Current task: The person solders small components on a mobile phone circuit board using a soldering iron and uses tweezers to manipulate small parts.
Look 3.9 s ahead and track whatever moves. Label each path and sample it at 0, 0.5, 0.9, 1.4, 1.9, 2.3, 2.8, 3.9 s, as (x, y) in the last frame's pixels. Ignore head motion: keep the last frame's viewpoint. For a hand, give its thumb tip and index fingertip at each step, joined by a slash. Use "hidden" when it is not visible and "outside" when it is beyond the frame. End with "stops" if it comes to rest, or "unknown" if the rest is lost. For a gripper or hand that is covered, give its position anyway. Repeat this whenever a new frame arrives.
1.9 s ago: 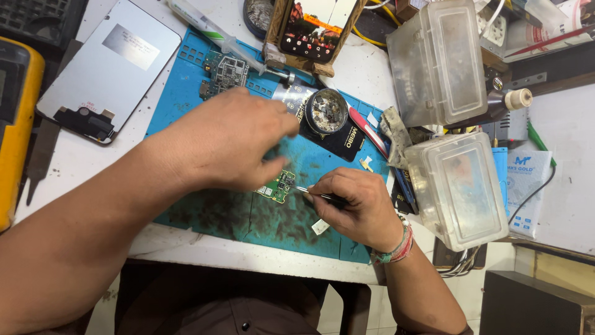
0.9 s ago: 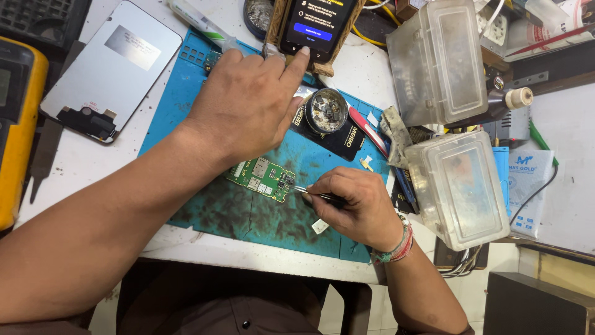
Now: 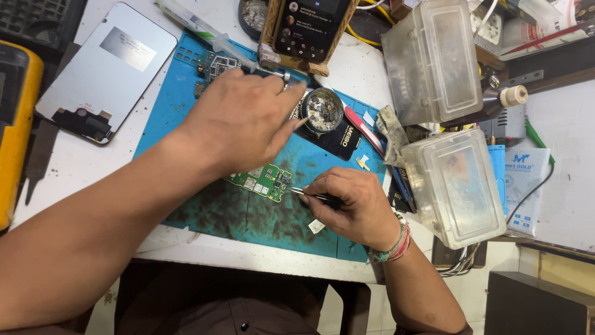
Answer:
left hand: (296, 122)/(301, 82) (301, 118)/(300, 72) (311, 87)/outside (280, 179)/(278, 146) (258, 202)/(276, 166) stops

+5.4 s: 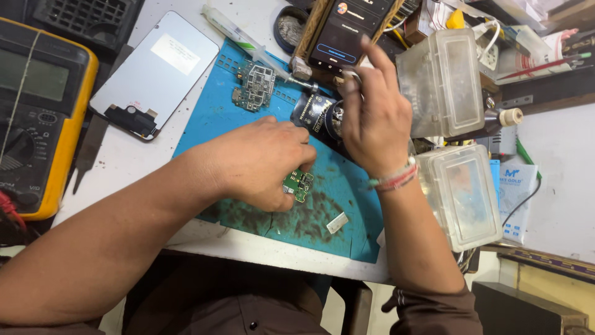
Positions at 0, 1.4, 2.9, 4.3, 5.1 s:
green phone circuit board: (296, 184) (296, 178) (297, 177) (275, 188) (275, 188)
curved metal tweezers: (351, 78) (319, 191) (321, 190) (353, 184) (353, 184)
left hand: (286, 202)/(303, 170) (282, 201)/(299, 167) (283, 203)/(299, 168) (318, 121)/(319, 105) (295, 225)/(301, 204)
right hand: (348, 75)/(352, 71) (322, 198)/(319, 189) (323, 196)/(320, 187) (252, 245)/(246, 233) (307, 214)/(312, 208)

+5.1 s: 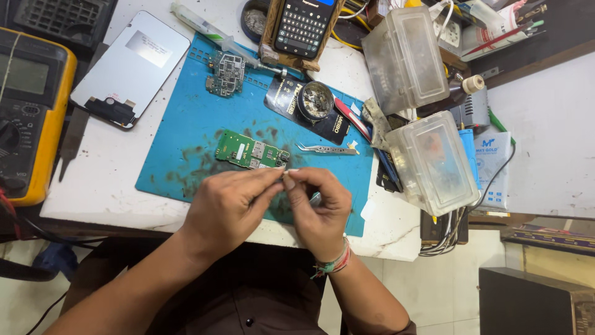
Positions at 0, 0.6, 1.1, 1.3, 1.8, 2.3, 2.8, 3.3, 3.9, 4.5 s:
curved metal tweezers: (328, 149) (328, 149) (328, 149) (328, 149) (314, 149) (306, 183) (294, 185) (291, 186) (289, 181) (303, 176)
left hand: (277, 188)/(281, 169) (264, 187)/(266, 168) (270, 189)/(272, 171) (269, 191)/(275, 174) (274, 192)/(275, 175) (272, 196)/(274, 177) (273, 197)/(275, 180) (273, 192)/(276, 179) (275, 187)/(273, 178) (280, 191)/(274, 185)
right hand: (288, 180)/(292, 173) (263, 211)/(276, 183) (290, 185)/(297, 168) (289, 188)/(296, 169) (316, 156)/(319, 142) (307, 190)/(308, 174) (300, 192)/(299, 178) (300, 192)/(297, 182) (297, 191)/(296, 180) (306, 184)/(308, 174)

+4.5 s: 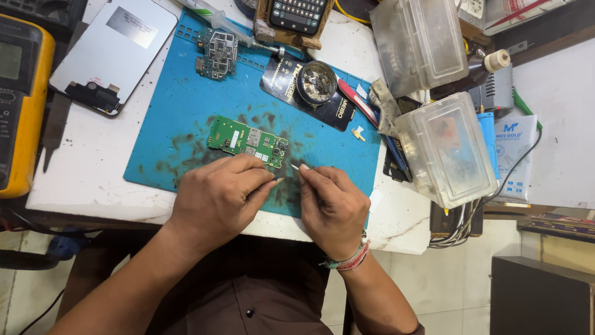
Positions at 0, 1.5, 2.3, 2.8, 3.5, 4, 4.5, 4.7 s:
curved metal tweezers: (298, 168) (323, 164) (331, 163) (326, 169) (324, 169) (342, 164) (319, 175) (319, 175)
tiny black rubber cap: hidden (297, 174) (311, 160) (302, 167) (306, 164) stops
left hand: (275, 185)/(268, 179) (273, 188)/(266, 173) (273, 189)/(265, 174) (298, 176)/(292, 171) (299, 180)/(296, 176) (289, 196)/(290, 171) (256, 187)/(250, 166) (256, 187)/(250, 166)
right hand: (303, 177)/(304, 167) (320, 164)/(321, 156) (319, 167)/(323, 158) (314, 172)/(320, 163) (312, 167)/(323, 160) (333, 163)/(338, 152) (317, 182)/(313, 166) (315, 185)/(315, 170)

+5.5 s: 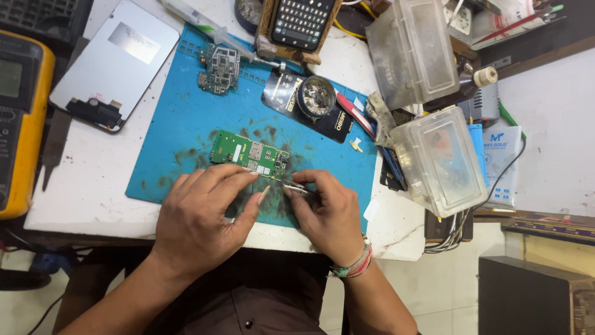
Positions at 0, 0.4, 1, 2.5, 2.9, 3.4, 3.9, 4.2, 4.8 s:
curved metal tweezers: (300, 189) (323, 182) (352, 173) (336, 214) (318, 231) (343, 214) (338, 213) (328, 204) (322, 201)
tiny silver component: (298, 186) (298, 186) (298, 186) (298, 186) (298, 186) (298, 186) (298, 186) (286, 180) (281, 176)
left hand: (258, 199)/(252, 177) (252, 196)/(243, 183) (262, 198)/(254, 177) (268, 206)/(266, 181) (265, 212)/(272, 193) (275, 215)/(264, 199) (274, 212)/(264, 196) (272, 212)/(263, 187) (269, 212)/(262, 183)
right hand: (293, 194)/(300, 179) (319, 182)/(314, 167) (355, 186)/(352, 174) (316, 211)/(321, 196) (293, 234)/(300, 215) (322, 212)/(329, 197) (319, 209)/(323, 195) (310, 202)/(315, 188) (304, 199)/(309, 185)

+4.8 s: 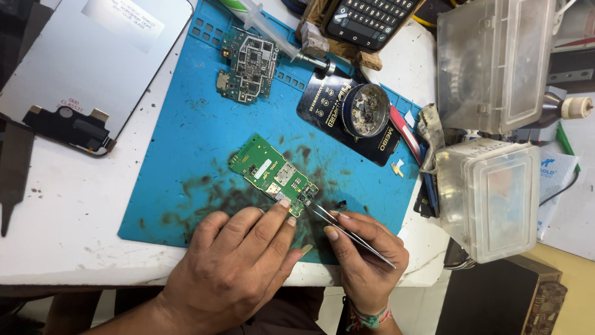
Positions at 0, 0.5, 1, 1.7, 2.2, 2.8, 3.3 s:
green phone circuit board: (273, 175) (273, 175) (273, 175) (273, 175) (273, 175) (293, 164) (291, 157)
curved metal tweezers: (355, 238) (356, 237) (354, 236) (356, 241) (377, 248) (346, 252) (346, 246)
tiny silver component: (308, 203) (308, 202) (308, 202) (314, 217) (319, 239) hidden hidden
right hand: (332, 230)/(340, 216) (333, 230)/(342, 216) (331, 230)/(341, 215) (332, 235)/(343, 222) (355, 237)/(354, 220) (328, 248)/(323, 227) (320, 240)/(328, 226)

